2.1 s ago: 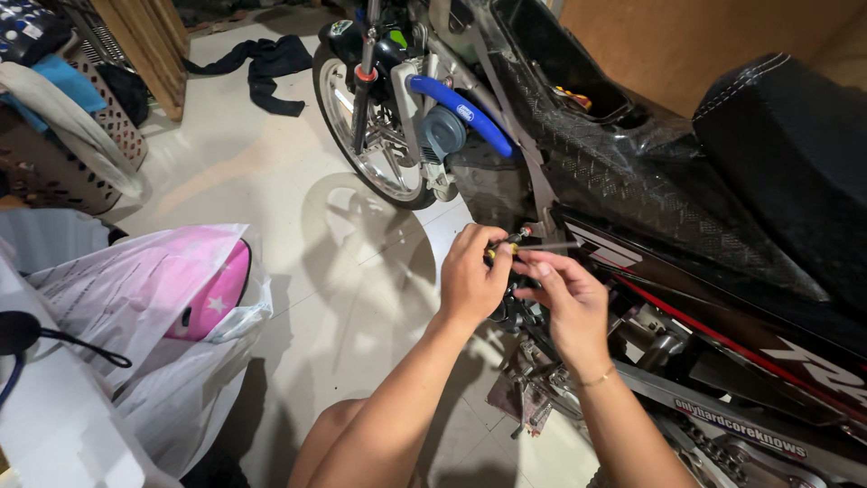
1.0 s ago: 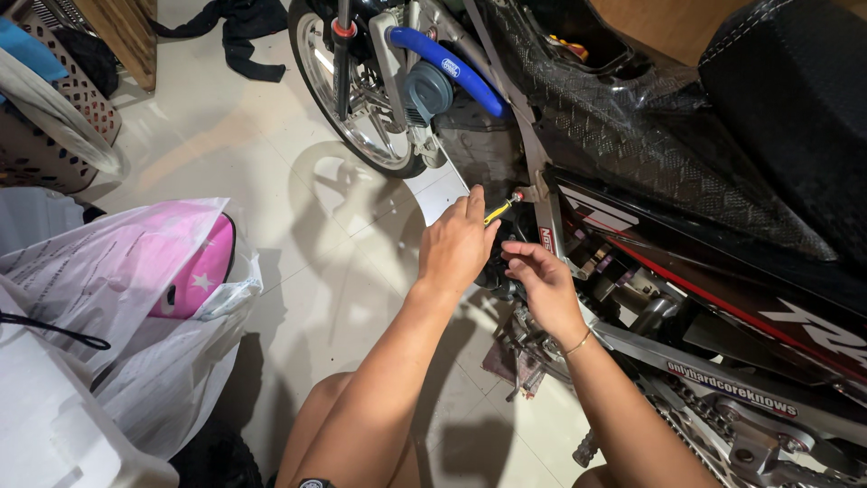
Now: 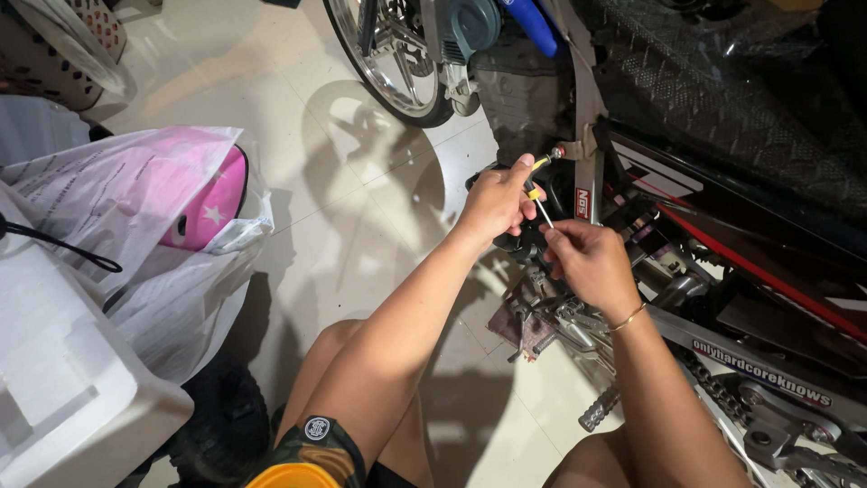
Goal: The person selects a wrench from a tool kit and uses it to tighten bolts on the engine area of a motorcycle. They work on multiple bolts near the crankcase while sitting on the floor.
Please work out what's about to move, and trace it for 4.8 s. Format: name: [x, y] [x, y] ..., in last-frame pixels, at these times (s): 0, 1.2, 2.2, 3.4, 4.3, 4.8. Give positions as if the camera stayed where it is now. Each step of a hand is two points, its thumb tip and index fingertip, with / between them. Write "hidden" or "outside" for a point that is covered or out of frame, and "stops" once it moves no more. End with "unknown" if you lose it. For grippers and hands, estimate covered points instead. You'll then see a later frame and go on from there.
yellow and black T-handle hex wrench: [534, 191] [520, 163] [521, 164] [480, 201] [511, 198] [467, 190]
left hand: [529, 157]/[535, 194] [522, 168]/[527, 168] [515, 174]/[517, 180] [498, 206]/[475, 173] [503, 207]/[505, 179] [466, 177]/[444, 167]
right hand: [550, 233]/[543, 234] [517, 217]/[531, 161] [512, 185]/[555, 113] [489, 253]/[506, 200] [543, 224]/[539, 200] [534, 227]/[517, 213]

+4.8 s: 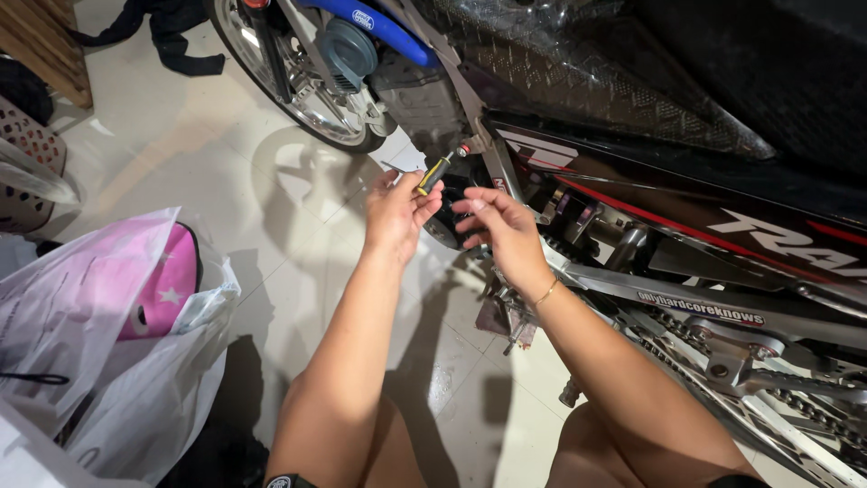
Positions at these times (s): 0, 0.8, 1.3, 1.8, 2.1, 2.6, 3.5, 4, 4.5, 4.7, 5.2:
yellow and black T-handle hex wrench: [424, 184] [417, 220] [415, 221] [413, 218] [412, 216] [423, 208] [435, 207] [428, 201] [428, 202] [425, 206] [428, 213]
small bolt with red washer: [463, 149] [469, 157] [476, 159] [472, 164] [474, 161] [482, 156] [492, 154] [488, 146] [487, 148] stops
left hand: [416, 173]/[402, 168] [417, 232]/[418, 215] [416, 235]/[407, 226] [413, 240]/[398, 216] [403, 210]/[412, 203] [418, 213]/[394, 194] [409, 198]/[407, 188] [420, 207]/[403, 180] [400, 212]/[392, 202] [394, 226]/[394, 191] [421, 240]/[414, 215]
right hand: [478, 204]/[466, 195] [444, 187]/[434, 201] [444, 187]/[432, 200] [446, 184]/[435, 194] [444, 191]/[426, 191] [450, 183]/[440, 193] [455, 183]/[445, 187] [448, 179]/[439, 190] [441, 186]/[432, 196] [441, 188]/[435, 201] [437, 190]/[439, 205]

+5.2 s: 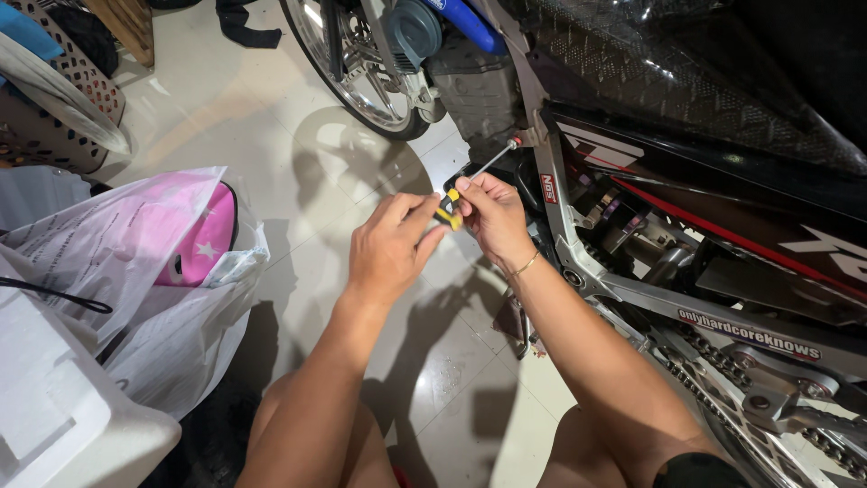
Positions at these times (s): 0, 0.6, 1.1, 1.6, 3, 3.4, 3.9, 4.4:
small bolt with red washer: [515, 142] [521, 141] [518, 140] [514, 136] [527, 134] [536, 127] [544, 129] [538, 133]
left hand: [441, 228]/[436, 202] [430, 206]/[407, 180] [446, 225]/[454, 196] [423, 188]/[435, 187] [433, 195]/[436, 186] [459, 197]/[443, 158] [438, 195]/[427, 175] [454, 192]/[453, 180]
right hand: [463, 178]/[464, 194] [462, 184]/[456, 195] [456, 177]/[456, 198] [459, 188]/[444, 185] [469, 181]/[462, 189] [467, 170]/[475, 201] [476, 176]/[468, 188] [468, 167]/[482, 204]

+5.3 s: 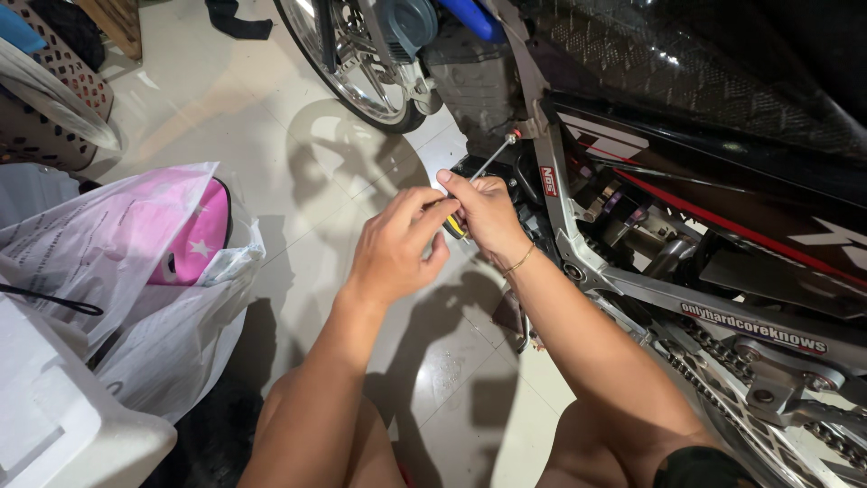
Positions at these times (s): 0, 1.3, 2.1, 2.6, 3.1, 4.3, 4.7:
yellow and black T-handle hex wrench: [454, 213] [434, 219] [388, 209] [417, 221] [411, 225] hidden hidden
small bolt with red washer: [512, 137] [484, 160] hidden hidden hidden hidden hidden
left hand: [443, 235]/[454, 202] [420, 220]/[430, 200] [377, 207]/[380, 182] [405, 219]/[412, 203] [412, 219]/[411, 204] [140, 138]/[144, 102] [197, 110]/[202, 95]
right hand: [447, 174]/[457, 213] [487, 170]/[475, 147] [511, 84]/[503, 65] unknown

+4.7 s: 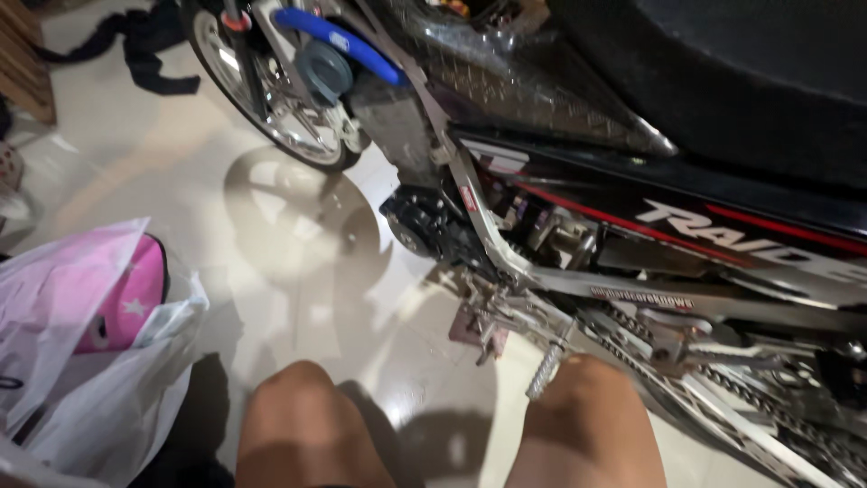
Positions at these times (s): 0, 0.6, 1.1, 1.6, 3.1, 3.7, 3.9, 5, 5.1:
yellow and black T-handle hex wrench: hidden hidden [306, 289] [419, 289] [446, 181] [489, 193] [490, 206] [460, 210] [461, 205]
left hand: [131, 154]/[139, 140] [29, 75]/[83, 52] [279, 200]/[332, 201] [386, 243]/[425, 256] [451, 184]/[452, 167] [494, 189]/[497, 168] [489, 206]/[494, 190] [468, 204]/[463, 198] [468, 209]/[465, 201]
right hand: [560, 271]/[568, 205] [560, 264]/[564, 193] [683, 314]/[608, 198] [604, 243]/[549, 247] [622, 166]/[560, 155] [514, 178]/[492, 185] [502, 205]/[495, 221] [503, 240]/[504, 225] [493, 241]/[494, 227]

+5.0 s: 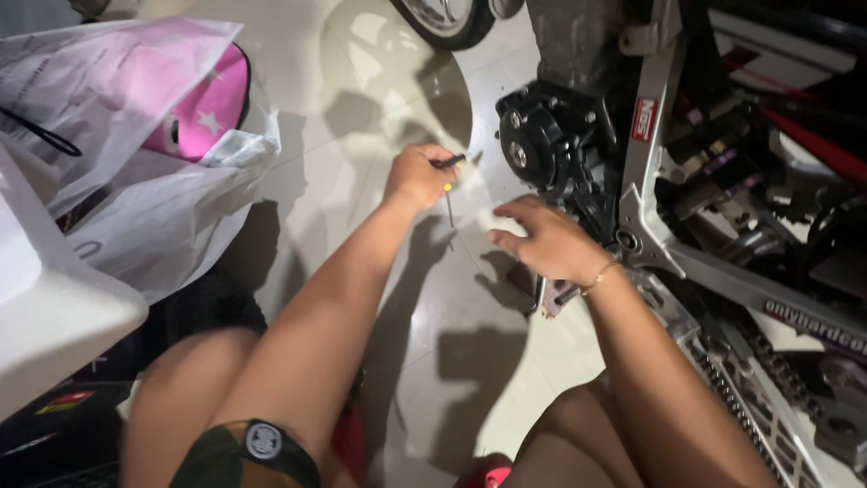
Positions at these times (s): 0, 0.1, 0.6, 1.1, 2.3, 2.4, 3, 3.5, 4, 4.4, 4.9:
yellow and black T-handle hex wrench: [448, 174] [453, 166] [429, 172] [448, 179] [454, 170] [456, 169] [461, 172] [457, 171] [457, 167] [464, 185] [468, 185]
left hand: [461, 168]/[456, 158] [460, 175]/[458, 162] [437, 178]/[434, 167] [455, 179]/[452, 172] [460, 170]/[457, 158] [462, 172]/[460, 163] [464, 179]/[459, 165] [461, 175]/[456, 161] [460, 170]/[458, 158] [469, 178]/[472, 178] [471, 175]/[477, 178]
right hand: [493, 235]/[499, 211] [481, 230]/[487, 209] [480, 191]/[482, 179] [476, 216]/[474, 203] [486, 171]/[490, 116] [483, 173]/[490, 117] [487, 165]/[487, 115] [482, 169]/[482, 116] [482, 172]/[485, 117] [483, 168]/[482, 114] [480, 162]/[481, 111]

